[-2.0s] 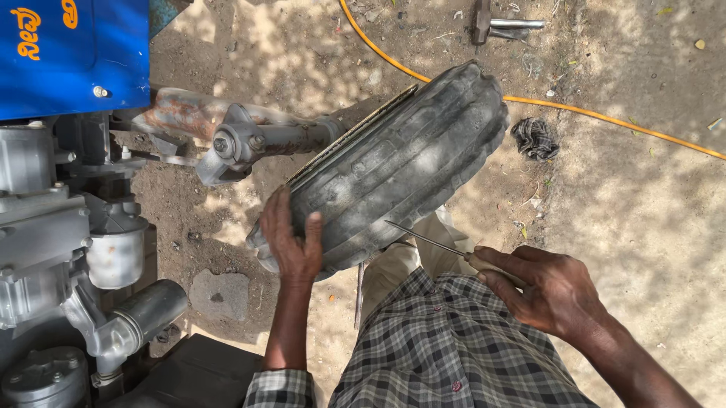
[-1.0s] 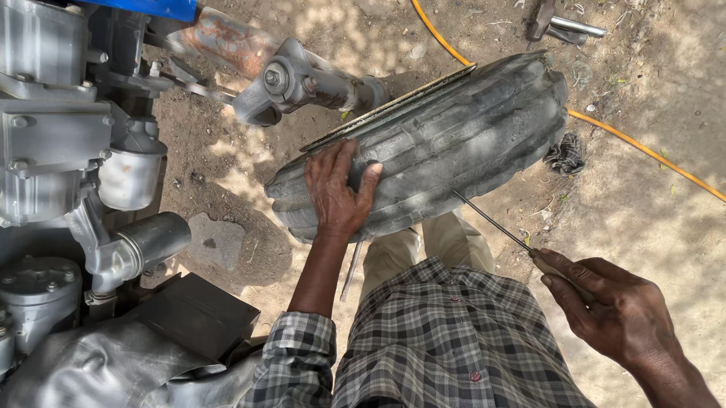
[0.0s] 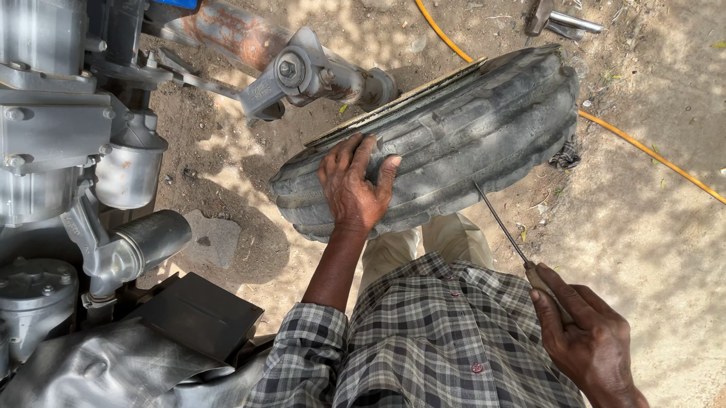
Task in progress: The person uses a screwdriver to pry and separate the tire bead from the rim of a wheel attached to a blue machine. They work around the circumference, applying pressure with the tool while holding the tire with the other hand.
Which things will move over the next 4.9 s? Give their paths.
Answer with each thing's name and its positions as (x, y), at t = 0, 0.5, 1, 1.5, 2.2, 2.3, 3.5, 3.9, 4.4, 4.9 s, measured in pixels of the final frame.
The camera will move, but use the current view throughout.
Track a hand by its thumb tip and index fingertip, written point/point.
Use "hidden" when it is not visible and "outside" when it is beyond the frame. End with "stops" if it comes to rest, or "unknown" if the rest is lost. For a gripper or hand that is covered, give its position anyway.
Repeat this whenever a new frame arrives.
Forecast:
wooden-handled screwdriver: (524, 258) (535, 249) (534, 235) (526, 246) (559, 195) (558, 185) (558, 194) (559, 198) (545, 221) (558, 197)
tractor wheel with ribbed black tire: (428, 141) (427, 141) (419, 125) (427, 131) (423, 139) (426, 142) (433, 149) (430, 150) (429, 151) (420, 153)
right hand: (538, 293)/(543, 265) (552, 285)/(546, 267) (545, 264)/(547, 242) (561, 265)/(548, 252) (595, 187)/(588, 190) (588, 176)/(579, 176) (600, 191)/(585, 175) (601, 211)/(585, 190) (576, 236)/(568, 213) (581, 203)/(571, 196)

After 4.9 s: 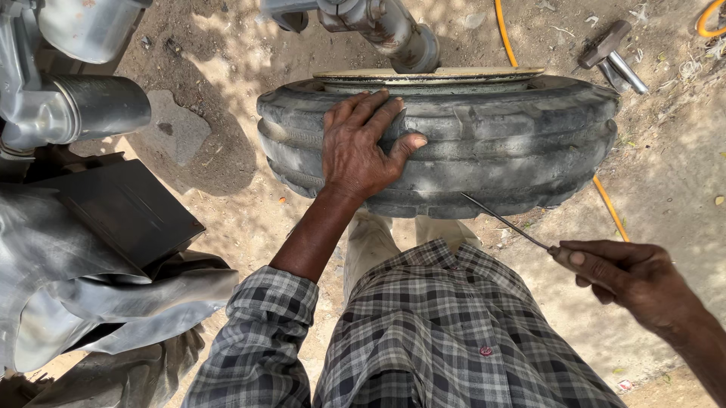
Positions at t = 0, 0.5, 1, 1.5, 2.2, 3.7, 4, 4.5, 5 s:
wooden-handled screwdriver: (546, 247) (578, 194) (567, 225) (566, 294) (615, 285) (627, 270) (635, 288) (636, 211) (625, 196)
tractor wheel with ribbed black tire: (438, 142) (433, 133) (430, 145) (478, 147) (471, 144) (399, 102) (397, 104) (446, 131) (469, 138)
left hand: (425, 141)/(397, 103) (423, 138)/(394, 100) (418, 141)/(391, 104) (388, 144)/(374, 107) (445, 142)/(413, 113) (447, 144)/(412, 110) (449, 145)/(411, 114) (463, 160)/(421, 124) (468, 159)/(425, 122)
right hand: (565, 263)/(556, 251) (605, 209)/(599, 183) (604, 245)/(603, 224) (593, 325)/(592, 306) (641, 326)/(632, 298) (663, 286)/(655, 272) (678, 286)/(668, 304) (669, 195)/(660, 198) (665, 177)/(657, 173)

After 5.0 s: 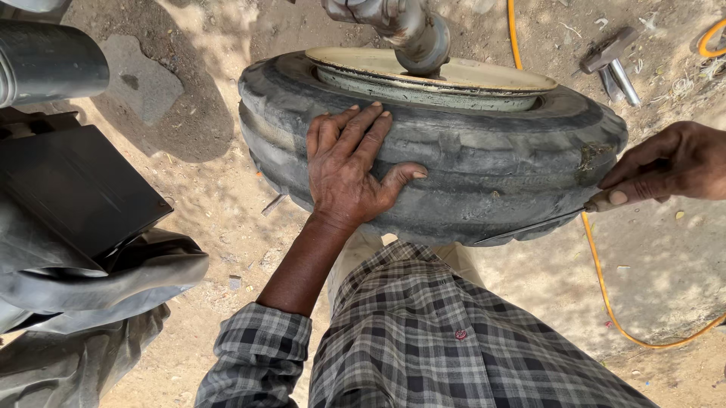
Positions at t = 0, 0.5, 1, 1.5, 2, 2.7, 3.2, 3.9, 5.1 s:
wooden-handled screwdriver: (579, 211) (597, 249) (599, 224) (592, 320) (541, 330) (461, 308) (446, 304) (474, 309) (488, 303)
tractor wheel with ribbed black tire: (431, 146) (422, 146) (400, 140) (355, 117) (384, 131) (389, 125) (410, 146) (423, 151) (421, 135)
left hand: (426, 171)/(384, 118) (422, 167)/(381, 116) (423, 169)/(380, 118) (416, 167)/(378, 115) (426, 171)/(389, 122) (425, 168)/(397, 121) (421, 169)/(395, 122) (318, 142)/(305, 102) (391, 151)/(373, 104)
right hand: (620, 199)/(613, 191) (642, 254)/(640, 245) (639, 255)/(622, 229) (618, 337)/(627, 345) (548, 360)/(569, 336) (454, 324)/(457, 314) (447, 335)/(466, 309) (469, 341)/(485, 320) (490, 351)/(496, 309)

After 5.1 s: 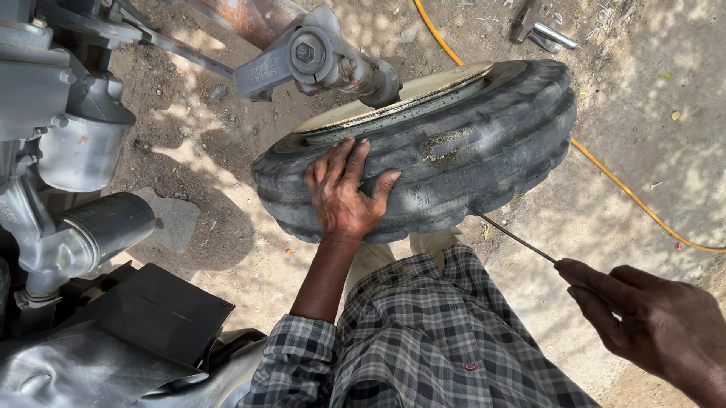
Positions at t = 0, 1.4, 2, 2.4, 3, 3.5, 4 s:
wooden-handled screwdriver: (551, 260) (562, 249) (564, 167) (555, 218) (558, 279) (530, 282) (511, 289)
tractor wheel with ribbed black tire: (415, 151) (412, 145) (431, 160) (432, 171) (458, 166) (455, 161) (462, 152)
left hand: (398, 175)/(366, 147) (402, 175)/(370, 147) (412, 185)/(378, 156) (409, 190)/(377, 161) (371, 196)/(345, 166) (369, 192)/(342, 165) (367, 186)/(338, 161)
right hand: (579, 302)/(562, 261) (594, 259)/(578, 254) (586, 156)/(575, 150) (596, 232)/(585, 217) (584, 305)/(579, 279) (553, 309)/(546, 284) (532, 318)/(523, 295)

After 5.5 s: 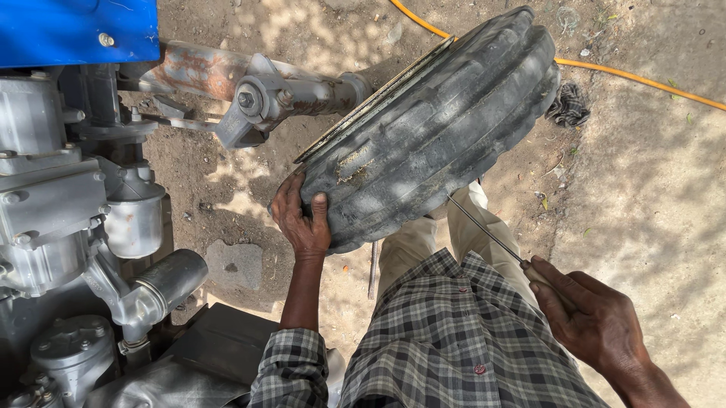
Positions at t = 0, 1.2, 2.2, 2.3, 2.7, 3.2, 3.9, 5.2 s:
wooden-handled screwdriver: (518, 258) (502, 267) (483, 282) (477, 283) (501, 285) (464, 300) (480, 266) (563, 205)
tractor wheel with ribbed black tire: (420, 133) (429, 128) (420, 122) (417, 127) (409, 125) (428, 139) (432, 144) (432, 130)
left hand: (324, 192)/(301, 173) (442, 144)/(399, 104) (417, 141)/(384, 114) (416, 144)/(383, 117) (408, 140)/(386, 120) (407, 144)/(390, 124) (406, 142)/(389, 121) (373, 164)/(360, 147)
right hand: (536, 288)/(534, 261) (511, 302)/(516, 272) (516, 293)/(493, 295) (508, 296)/(485, 294) (533, 285)/(528, 283) (491, 308)/(471, 308) (479, 285)/(464, 284) (587, 238)/(587, 207)

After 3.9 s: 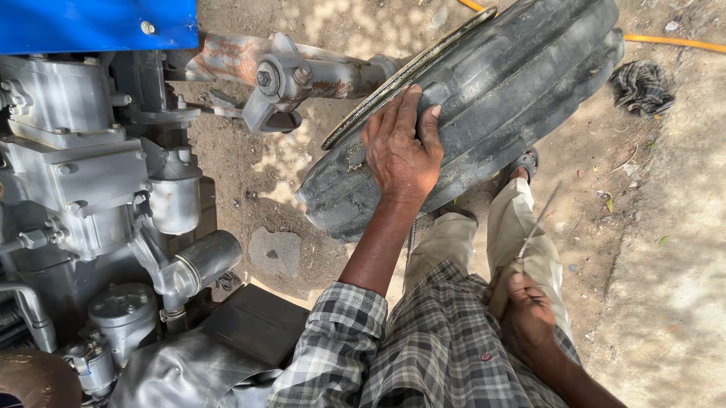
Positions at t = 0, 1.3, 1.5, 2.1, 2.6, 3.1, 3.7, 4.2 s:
wooden-handled screwdriver: (521, 256) (622, 183) (627, 189) (616, 179) (625, 161) (639, 123) (641, 126) (561, 201)
tractor wheel with ribbed black tire: (463, 111) (465, 99) (467, 98) (477, 95) (481, 85) (492, 77) (483, 86) (487, 80)
left hand: (433, 108)/(415, 87) (400, 136)/(386, 119) (365, 152)/(351, 137) (416, 121)/(388, 108) (416, 122)/(390, 110) (414, 124)/(389, 113) (418, 121)/(391, 113) (417, 119)/(392, 109)
right hand: (519, 277)/(502, 276) (653, 221)/(655, 185) (656, 228)/(650, 194) (639, 213)/(636, 178) (642, 194)/(639, 160) (661, 149)/(652, 120) (677, 150)/(663, 120) (573, 237)/(570, 208)

